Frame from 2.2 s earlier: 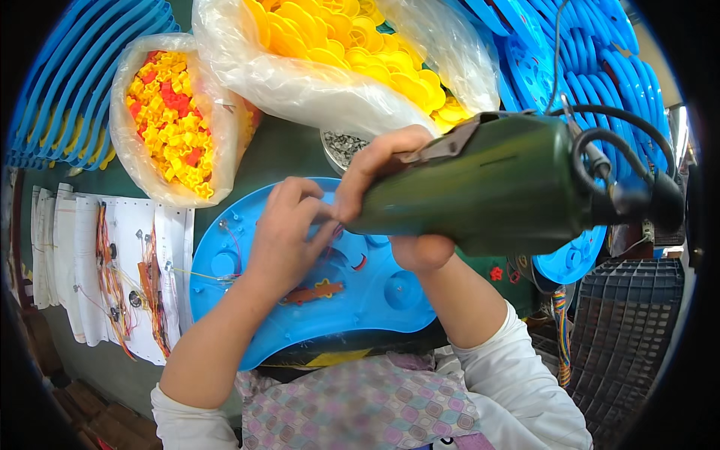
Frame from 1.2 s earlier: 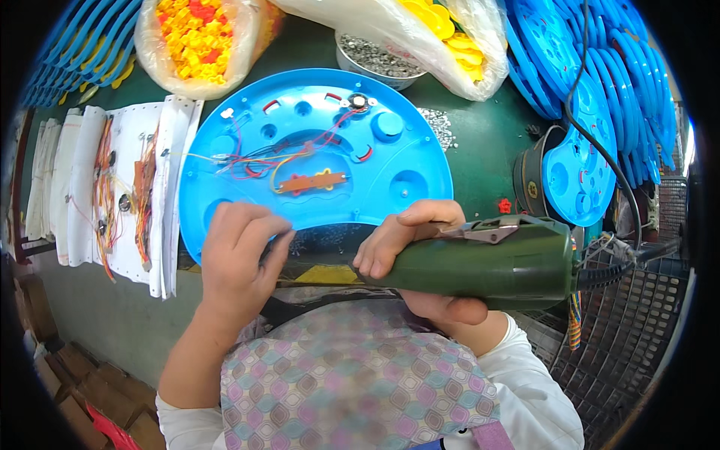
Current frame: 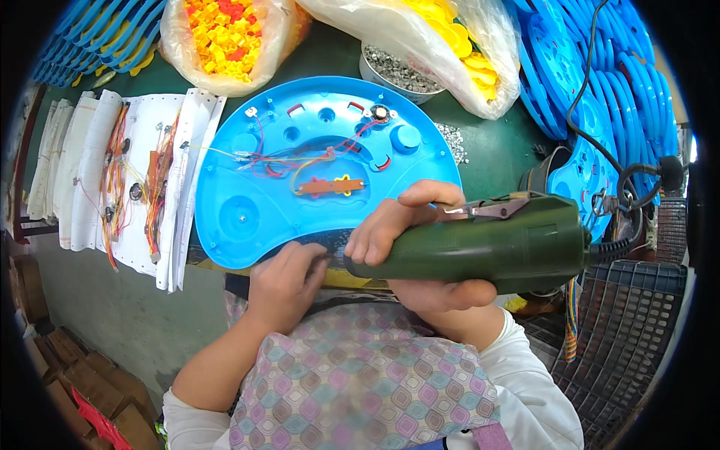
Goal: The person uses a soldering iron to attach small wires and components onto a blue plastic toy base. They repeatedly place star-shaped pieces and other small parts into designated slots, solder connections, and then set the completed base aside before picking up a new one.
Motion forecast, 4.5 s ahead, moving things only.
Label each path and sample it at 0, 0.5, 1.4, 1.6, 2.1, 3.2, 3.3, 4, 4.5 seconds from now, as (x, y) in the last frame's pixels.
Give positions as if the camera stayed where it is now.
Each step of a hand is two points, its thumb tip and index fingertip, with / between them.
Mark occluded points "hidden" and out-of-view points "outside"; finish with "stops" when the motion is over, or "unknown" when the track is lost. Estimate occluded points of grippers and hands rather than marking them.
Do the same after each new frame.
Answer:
green electric screwdriver: (467, 242) (514, 200) (448, 164) (509, 142) (552, 156) (535, 123) stops
left hand: (324, 263)/(321, 253) (326, 227)/(317, 218) (326, 205)/(321, 196) (333, 202)/(326, 194) (327, 209)/(329, 189) (232, 166)/(241, 150) (228, 164)/(238, 148) (249, 193)/(241, 180) (276, 200)/(275, 196)
right hand: (514, 314)/(403, 184) (583, 311)/(435, 101) (403, 191)/(329, 103) (571, 211)/(434, 67) (559, 140)/(532, 127) (318, 171)/(320, 157) (319, 172)/(321, 159) (309, 188)/(311, 154) (318, 184)/(308, 158)

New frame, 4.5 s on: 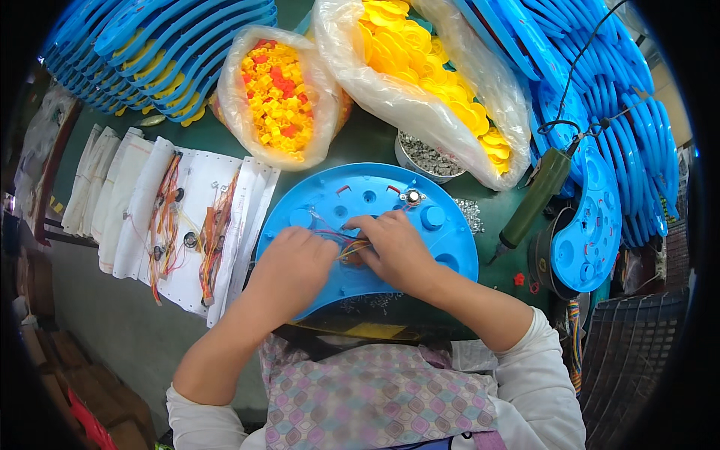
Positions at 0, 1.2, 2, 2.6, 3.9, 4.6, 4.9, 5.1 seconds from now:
blue toy base with wiring: (362, 234) (362, 234) (362, 234) (362, 234) (362, 234) (329, 140) outside outside
left hand: (325, 264)/(324, 260) (355, 229)/(360, 235) (338, 234)/(325, 220) (338, 234)/(337, 220) (354, 228)/(367, 202) (178, 187)/(174, 168) unknown
right hand: (358, 250)/(351, 229) (366, 224)/(357, 211) (351, 218)/(346, 212) (374, 202)/(374, 195) (398, 224)/(402, 219) (435, 244)/(447, 218) (413, 250)/(420, 229) (400, 248)/(396, 227)

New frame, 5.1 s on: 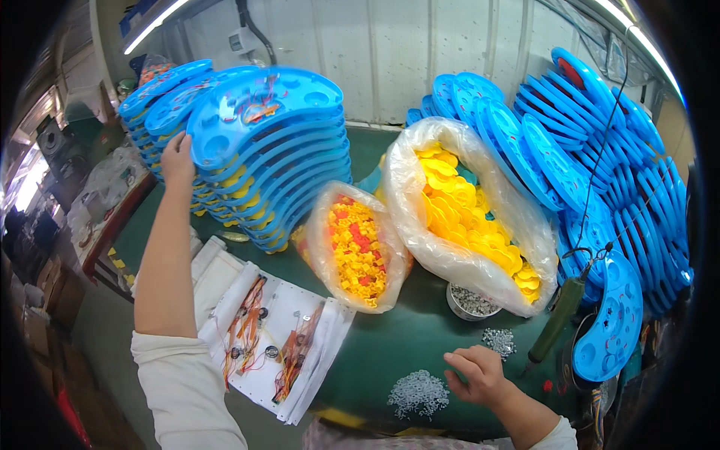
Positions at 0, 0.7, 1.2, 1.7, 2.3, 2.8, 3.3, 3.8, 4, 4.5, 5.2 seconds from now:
blue toy base with star slots: (552, 160) (552, 160) (552, 160) (552, 160) (552, 160) (563, 166) (530, 165) (451, 372) (429, 351) (421, 365) (418, 363)
yellow flower-shaped piece: hidden hidden (408, 334) (363, 393) (359, 393) (359, 393) (359, 393) hidden hidden hidden hidden
teal flower-shaped piece: hidden hidden hidden (480, 169) (478, 388) (502, 394) (502, 394) (502, 394) (502, 394) hidden hidden
left hand: (174, 136)/(171, 133) (403, 268)/(414, 247) (379, 342)/(396, 324) (355, 409)/(355, 384) (391, 423)/(394, 393) (422, 410)/(421, 375) (399, 394)/(388, 370) (343, 381)/(337, 353) (311, 373)/(309, 350) (322, 384)/(308, 361) (341, 384)/(326, 366)
right hand: (445, 371)/(442, 358) (506, 257)/(507, 253) (470, 219)/(467, 212) (454, 186)/(467, 170) (463, 421)/(464, 409) (538, 177)/(554, 173) (552, 214)/(549, 212) (497, 307)/(482, 283) (496, 338)/(485, 313) (477, 385)/(484, 359) (482, 385)/(491, 358)

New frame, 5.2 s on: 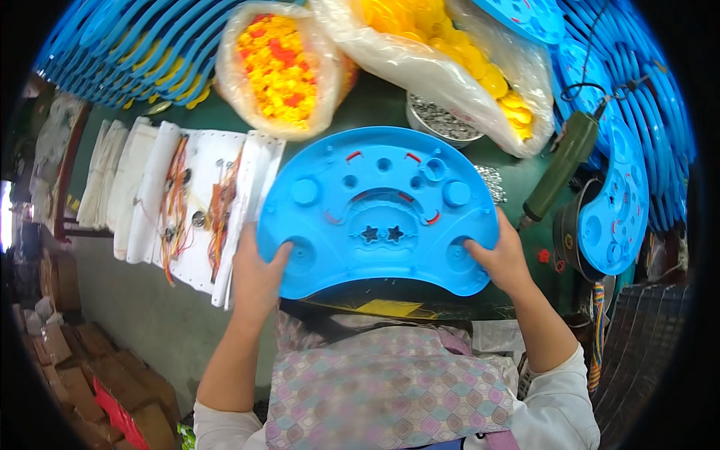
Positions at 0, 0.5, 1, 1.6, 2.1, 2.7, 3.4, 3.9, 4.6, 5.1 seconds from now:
red star piece: hidden hidden hidden hidden hidden (330, 139) (373, 236) (374, 233) (372, 224) (369, 219)
yellow star piece: hidden hidden hidden hidden hidden (342, 129) (390, 237) (392, 233) (392, 219) (392, 219)
left hand: (288, 246)/(268, 225) (294, 241)/(270, 222) (293, 241)/(270, 221) (331, 256)/(334, 242) (292, 106)/(285, 101) (328, 148)/(324, 145) (360, 248)/(366, 236) (371, 260)/(369, 240) (361, 275)/(359, 270) (363, 274)/(359, 270)
right hand: (466, 244)/(476, 208) (469, 238)/(476, 201) (469, 238)/(476, 198) (459, 222)/(475, 175) (314, 103)/(313, 98) (344, 143)/(341, 119) (395, 237)/(391, 230) (394, 238)/(397, 232) (411, 281)/(411, 273) (407, 251)/(403, 241)

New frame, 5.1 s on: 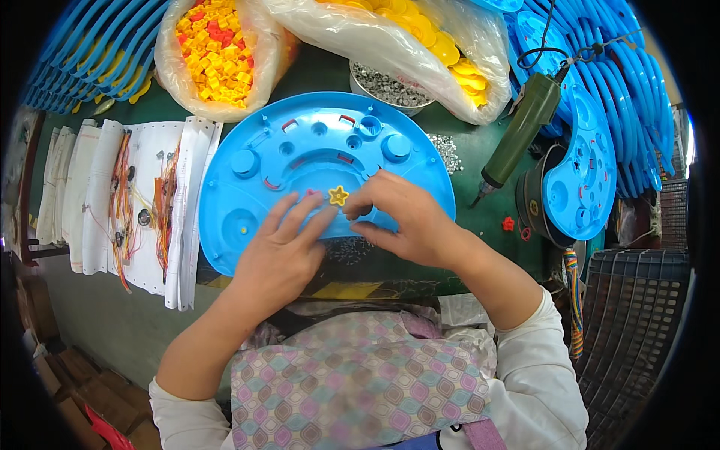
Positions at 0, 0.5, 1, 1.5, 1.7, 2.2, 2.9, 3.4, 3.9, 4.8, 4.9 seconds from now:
green electric screwdriver: (521, 130) (521, 130) (521, 130) (521, 130) (521, 130) (521, 130) (562, 180) (415, 250) (452, 264) (491, 213) (488, 211)
left hand: (314, 258)/(310, 253) (311, 238)/(312, 228) (317, 228)/(311, 217) (304, 202)/(302, 193) (302, 205)/(300, 195) (300, 205)/(302, 197) (313, 232)/(315, 220) (315, 290)/(312, 281) (323, 285)/(322, 274) (105, 253)/(102, 252) (108, 249)/(106, 246)
right hand: (358, 229)/(352, 218) (354, 202)/(352, 193) (347, 203)/(343, 195) (344, 202)/(347, 195) (344, 201)/(347, 196) (442, 150)/(461, 123) (608, 188)/(536, 101) (398, 326)/(333, 225) (505, 341)/(386, 214) (550, 253)/(464, 156) (548, 249)/(461, 155)

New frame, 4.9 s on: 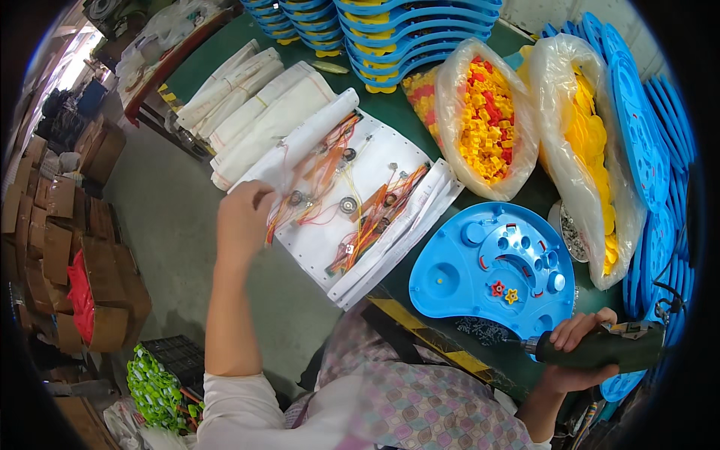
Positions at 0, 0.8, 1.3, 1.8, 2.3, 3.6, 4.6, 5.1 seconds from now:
green electric screwdriver: (600, 348) (593, 347) (610, 356) (611, 346) (596, 328) (570, 371) (616, 338) (610, 338)
orange circuit board with wires: (274, 219) (226, 122) (476, 237) (506, 295) (499, 295) (509, 294) stops
left hand: (274, 195)/(270, 190) (206, 107)/(227, 114) (464, 243)/(465, 235) (492, 293)/(499, 286) (486, 295)/(496, 289) (486, 319)/(500, 310) (510, 303)/(521, 296) (510, 301)/(513, 292)
right hand: (613, 376)/(599, 312) (607, 376)/(587, 313) (623, 387)/(609, 324) (617, 387)/(615, 298) (592, 357)/(577, 272) (566, 406)/(552, 330) (619, 392)/(621, 292) (609, 391)/(602, 288)

